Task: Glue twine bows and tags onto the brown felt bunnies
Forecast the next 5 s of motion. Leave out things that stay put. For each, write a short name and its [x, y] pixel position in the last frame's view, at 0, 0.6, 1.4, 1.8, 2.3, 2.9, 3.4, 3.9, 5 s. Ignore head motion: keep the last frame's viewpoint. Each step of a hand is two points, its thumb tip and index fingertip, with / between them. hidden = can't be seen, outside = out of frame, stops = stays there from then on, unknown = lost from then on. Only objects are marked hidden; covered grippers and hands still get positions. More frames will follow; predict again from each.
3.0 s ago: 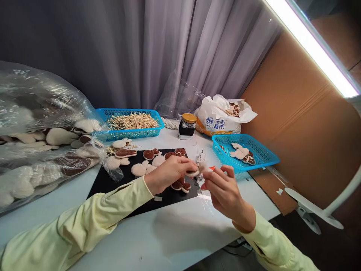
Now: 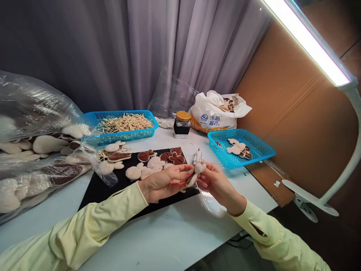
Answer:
brown and cream felt bunny: [194, 175] [193, 173] [189, 180] [185, 179] [190, 180] [188, 175] [174, 199] [173, 199] [170, 195]
left hand: [196, 175]/[197, 170] [194, 172]/[198, 170] [198, 182]/[198, 186] [190, 184]/[190, 189] [191, 184]/[192, 189] [181, 181]/[194, 176] [161, 208]/[180, 193] [175, 197]/[175, 199] [171, 187]/[171, 185]
right hand: [197, 165]/[202, 175] [197, 176]/[199, 173] [185, 157]/[191, 167] [172, 161]/[186, 173] [168, 167]/[187, 170] [178, 158]/[180, 167] [188, 194]/[183, 194] [180, 195]/[177, 190] [179, 196]/[179, 199]

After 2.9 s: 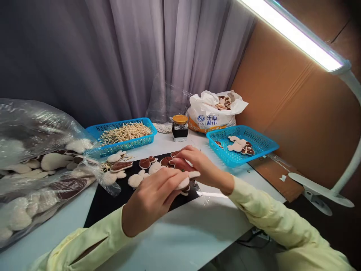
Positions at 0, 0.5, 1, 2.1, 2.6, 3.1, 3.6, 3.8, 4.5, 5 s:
brown and cream felt bunny: [185, 180] [174, 203] [175, 203] [171, 200] [172, 199] [170, 199] [171, 207] [171, 217] [171, 202] [171, 202]
left hand: [179, 186]/[190, 180] [161, 214]/[178, 199] [175, 202]/[175, 204] [170, 192]/[172, 190] [171, 195]/[169, 212] [171, 190]/[177, 201] [177, 202]/[180, 206] [179, 208]/[184, 203] [179, 209]/[181, 212] [176, 209]/[179, 210]
right hand: [176, 163]/[179, 171] [185, 199]/[182, 199] [179, 200]/[176, 195] [178, 201]/[179, 204] [182, 198]/[178, 202] [182, 199]/[177, 203] [186, 199]/[180, 207] [185, 201]/[179, 213] [187, 198]/[181, 205] [184, 198]/[179, 205]

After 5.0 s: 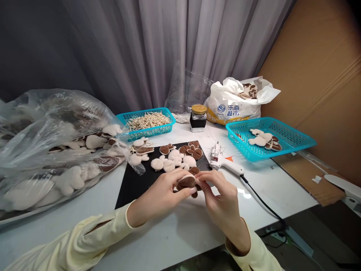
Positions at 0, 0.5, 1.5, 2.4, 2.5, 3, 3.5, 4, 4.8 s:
brown and cream felt bunny: [188, 183] [187, 182] [188, 181] [186, 175] [186, 176] [179, 170] [167, 160] stops
brown and cream felt bunny: [144, 150] [144, 150] [144, 150] [144, 150] [144, 150] [144, 150] [139, 153] [150, 149] [182, 198]
left hand: [195, 188]/[198, 189] [195, 187]/[195, 186] [192, 185]/[194, 170] [191, 175]/[192, 165] [190, 174]/[195, 167] [180, 165]/[174, 179] [147, 157]/[148, 154] [152, 152]/[158, 149] [185, 212]/[188, 210]
right hand: [203, 180]/[197, 185] [199, 181]/[196, 185] [201, 180]/[198, 185] [204, 185]/[196, 192] [204, 185]/[195, 192] [222, 191]/[208, 194] [212, 197]/[212, 218] [214, 200]/[217, 221] [195, 205]/[186, 208]

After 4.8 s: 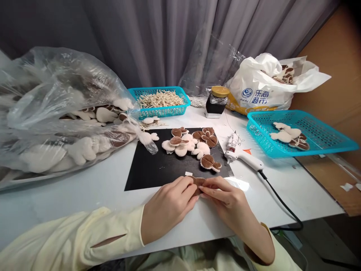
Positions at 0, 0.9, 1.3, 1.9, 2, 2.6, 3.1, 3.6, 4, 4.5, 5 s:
brown and cream felt bunny: [196, 183] [195, 181] [197, 182] [199, 182] [199, 183] [135, 167] [136, 170] [138, 166] [139, 168] [144, 176] [207, 147]
left hand: [196, 196]/[198, 194] [194, 189]/[196, 193] [193, 187]/[197, 189] [192, 185]/[195, 189] [192, 185]/[195, 189] [141, 158]/[148, 161] [142, 158]/[140, 163] [141, 158]/[139, 160] [145, 159]/[145, 159] [152, 165]/[152, 165] [208, 150]/[209, 150]
right hand: [207, 191]/[197, 193] [203, 187]/[193, 192] [205, 185]/[197, 188] [202, 187]/[203, 183] [202, 187]/[201, 177] [189, 184]/[184, 165] [227, 115]/[226, 115] unknown

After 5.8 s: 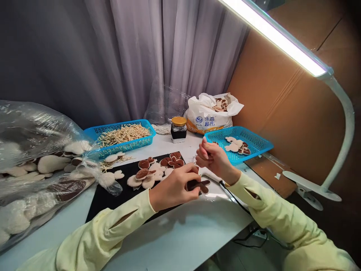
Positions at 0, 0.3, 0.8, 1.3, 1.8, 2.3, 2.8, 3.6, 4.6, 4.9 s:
brown and cream felt bunny: [196, 185] [184, 165] [190, 177] [190, 179] [183, 166] [188, 171] [187, 181] [189, 177] [192, 178] [190, 171]
left hand: [200, 186]/[206, 190] [188, 165]/[193, 169] [194, 176]/[197, 177] [198, 183]/[198, 179] [183, 162]/[185, 166] [188, 168]/[191, 168] [194, 181]/[191, 178] [192, 171]/[194, 175] [193, 180]/[194, 186] [194, 172]/[193, 176]
right hand: [201, 141]/[207, 160] [206, 166]/[212, 187] [200, 148]/[207, 166] [187, 147]/[194, 165] [209, 180]/[211, 192] [193, 156]/[196, 167] [184, 163]/[193, 169] [187, 164]/[198, 171] [204, 161]/[200, 166] [207, 171]/[204, 178]

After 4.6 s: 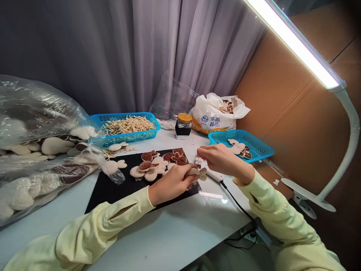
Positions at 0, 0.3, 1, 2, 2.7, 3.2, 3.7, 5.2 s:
brown and cream felt bunny: [196, 173] [194, 167] [195, 171] [195, 169] [194, 173] [194, 178] [192, 176] [166, 151]
left hand: [198, 176]/[197, 182] [200, 167]/[197, 172] [200, 174]/[197, 179] [201, 175]/[198, 178] [192, 175]/[199, 174] [197, 170]/[201, 176] [194, 179]/[196, 179] [168, 144]/[166, 152]
right hand: [208, 159]/[205, 163] [209, 169]/[207, 175] [205, 157]/[205, 163] [195, 158]/[201, 161] [199, 166]/[201, 168] [201, 169]/[203, 172] [196, 169]/[199, 173] [161, 144]/[160, 144]

